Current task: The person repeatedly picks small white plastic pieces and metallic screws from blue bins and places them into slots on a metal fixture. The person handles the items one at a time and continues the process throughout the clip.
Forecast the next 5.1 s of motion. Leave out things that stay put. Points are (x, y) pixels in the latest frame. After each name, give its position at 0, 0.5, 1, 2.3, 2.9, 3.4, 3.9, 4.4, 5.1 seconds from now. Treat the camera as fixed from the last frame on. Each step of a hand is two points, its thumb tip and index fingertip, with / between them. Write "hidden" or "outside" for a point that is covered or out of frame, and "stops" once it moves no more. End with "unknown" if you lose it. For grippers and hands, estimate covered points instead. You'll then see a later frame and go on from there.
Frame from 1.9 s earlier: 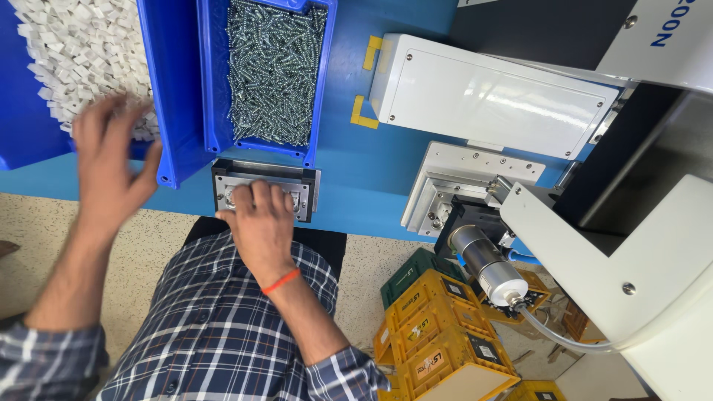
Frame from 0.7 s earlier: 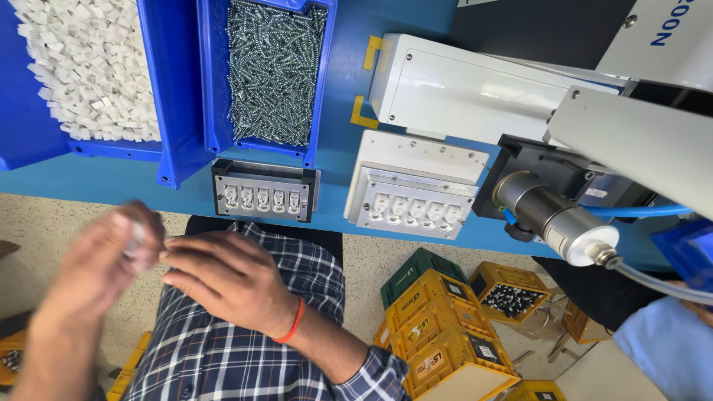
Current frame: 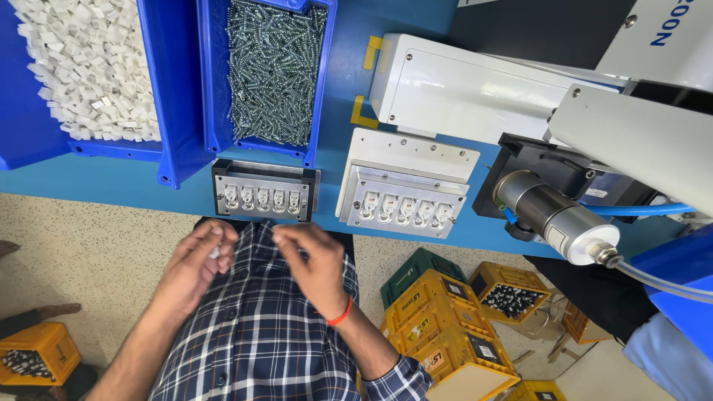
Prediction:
handful of small white plastic pieces: (214, 252) (189, 236) (191, 230) (202, 227) (198, 229) (203, 227) (191, 231) (194, 234) (184, 226)
left hand: (220, 235)/(234, 243) (185, 228)/(206, 221) (188, 228)/(201, 222) (207, 226)/(219, 218) (207, 234)/(215, 218) (206, 229)/(224, 213) (185, 218)/(210, 214) (185, 220)/(211, 209) (174, 216)/(189, 220)
right hand: (278, 241)/(276, 233) (295, 212)/(296, 205) (294, 205)/(295, 197) (278, 206)/(278, 198) (267, 204)/(266, 195) (259, 213)/(254, 205) (264, 200)/(260, 195) (208, 232)/(203, 219) (245, 204)/(242, 197)

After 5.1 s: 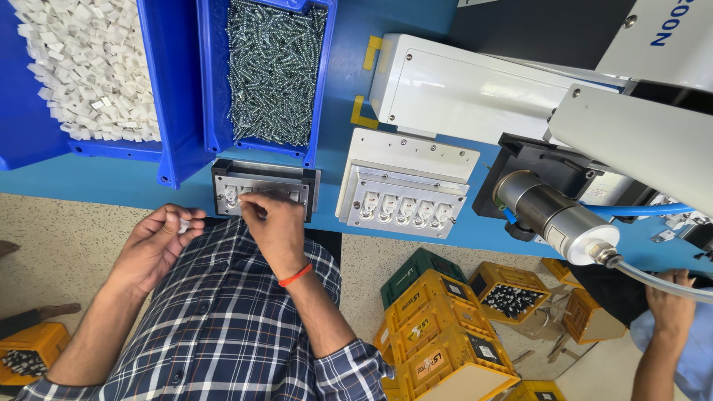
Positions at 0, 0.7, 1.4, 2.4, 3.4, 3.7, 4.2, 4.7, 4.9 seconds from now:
metal fixture plate with five slots: (260, 190) (260, 190) (260, 190) (260, 190) (260, 190) (260, 190) (260, 190) (258, 201) (283, 234)
handful of small white plastic pieces: (183, 225) (178, 219) (166, 207) hidden hidden hidden hidden hidden hidden
bunch of assembled white plastic parts: (234, 197) (234, 197) (234, 197) (231, 199) (200, 214) (181, 212) hidden hidden hidden
left hand: (173, 214)/(188, 219) (180, 224)/(188, 209) (166, 211)/(173, 196) (224, 206)/(222, 190) (186, 188)/(211, 203) (166, 197)/(199, 197) (128, 192)/(135, 179) (237, 188)/(234, 172) (54, 204)/(70, 204)
right hand: (244, 202)/(241, 195) (245, 195)/(243, 191) (224, 211)/(219, 204) (239, 200)/(235, 186) (277, 211)/(282, 191) (178, 238)/(167, 220) (182, 223)/(174, 206) (704, 253)/outside (525, 224)/(530, 208)

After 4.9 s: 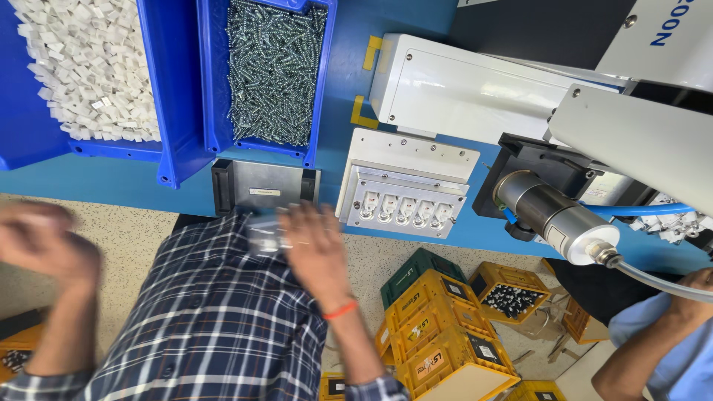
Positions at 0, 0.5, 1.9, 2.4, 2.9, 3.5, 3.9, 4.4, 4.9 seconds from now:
metal fixture plate with five slots: (278, 234) (496, 229) stops
metal fixture plate with five slots: (407, 209) (420, 211) (270, 203) (259, 199) stops
handful of metal screws: hidden hidden hidden hidden (255, 111) (268, 127) (252, 135) (209, 224) (213, 236)
left hand: (46, 204)/(63, 205) (396, 223)/(422, 181) (260, 225)/(267, 180) (257, 239)/(250, 203) (176, 236)/(181, 222) (214, 222)/(233, 206) (204, 217)/(226, 199) (193, 210)/(228, 210) (205, 231)/(228, 219)
right hand: (521, 222)/(525, 206) (502, 235)/(503, 216) (416, 248)/(414, 243) (260, 122)/(258, 91) (251, 131)/(241, 112) (268, 133)/(264, 113) (258, 145)/(251, 125) (231, 240)/(217, 216) (256, 244)/(258, 229)

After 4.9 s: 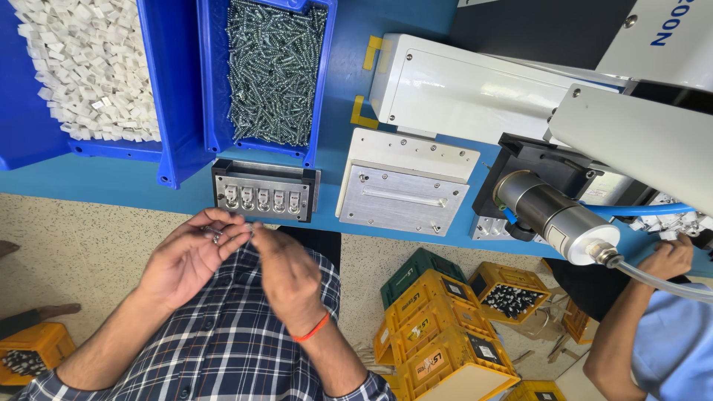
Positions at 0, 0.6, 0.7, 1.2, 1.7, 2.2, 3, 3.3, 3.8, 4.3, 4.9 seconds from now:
handful of metal screws: (214, 235) (192, 236) (194, 236) (200, 239) (208, 248) (210, 252) (189, 243) (196, 236) (215, 244) (205, 221) (214, 226)
left hand: (206, 230)/(229, 218) (198, 241)/(209, 231) (198, 243)/(212, 232) (201, 243)/(217, 229) (208, 251)/(222, 244) (214, 259)/(218, 251) (199, 248)/(197, 238) (197, 244)/(198, 235) (216, 250)/(224, 241) (203, 221)/(214, 217) (211, 234)/(209, 212)
right hand: (257, 243)/(259, 228) (297, 211)/(297, 193) (297, 210)/(297, 191) (280, 212)/(283, 200) (223, 263)/(225, 252) (221, 267)/(224, 260) (267, 226)/(276, 222) (282, 211)/(284, 206) (227, 253)/(226, 239) (254, 228)/(257, 221) (226, 238)/(227, 224)

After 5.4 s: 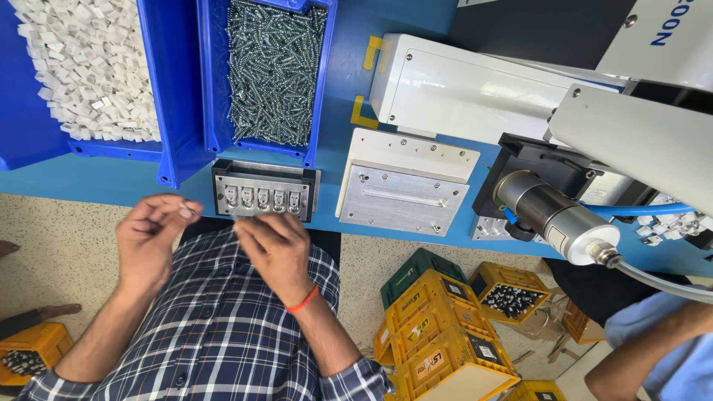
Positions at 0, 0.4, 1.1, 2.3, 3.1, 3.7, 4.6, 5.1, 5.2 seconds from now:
metal fixture plate with five slots: hidden hidden hidden (626, 195) (626, 195) (615, 194) (405, 217) (404, 214) (405, 211)
handful of metal screws: (186, 208) (192, 218) (207, 218) hidden hidden hidden hidden hidden hidden
left hand: (187, 216)/(186, 204) (190, 224)/(191, 213) (204, 223)/(203, 210) (157, 214)/(162, 205) (188, 218)/(197, 206) (293, 251)/(294, 239) (347, 215)/(343, 178) (362, 216)/(345, 180) (364, 213)/(346, 179)
right hand: (236, 232)/(240, 224) (248, 209)/(247, 201) (248, 214)/(248, 207) (230, 204)/(228, 201) (316, 237)/(327, 241) (619, 192)/(625, 177) (401, 240)/(406, 184) (385, 235)/(395, 179) (386, 241)/(398, 180)

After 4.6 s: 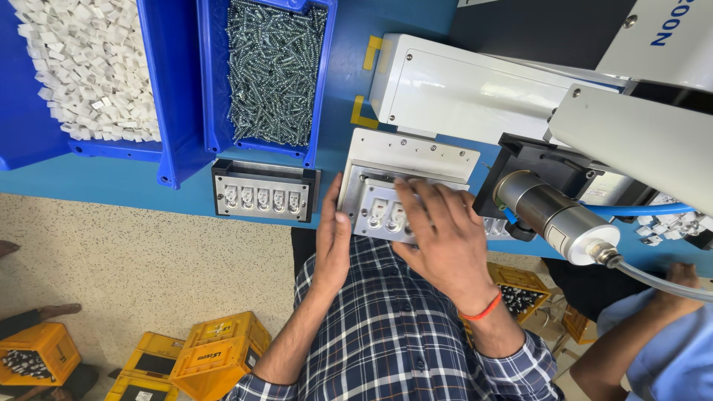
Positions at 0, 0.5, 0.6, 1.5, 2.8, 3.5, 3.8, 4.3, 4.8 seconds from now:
handful of small white plastic pieces: hidden hidden hidden hidden (88, 117) (211, 265) (216, 226) stops
left hand: (343, 214)/(338, 177) (358, 215)/(341, 179) (359, 212)/(342, 178) (192, 238)/(194, 232) (71, 95)/(101, 124) (229, 272)/(236, 278) (212, 226)/(233, 221) (210, 227)/(223, 216) (222, 230)/(231, 220)
right hand: (397, 238)/(401, 183) (380, 233)/(390, 178) (381, 240)/(393, 179) (593, 156)/(615, 147) (289, 265)/(294, 250) (230, 272)/(227, 260) (278, 214)/(279, 203) (288, 197)/(290, 188) (287, 194)/(288, 183)

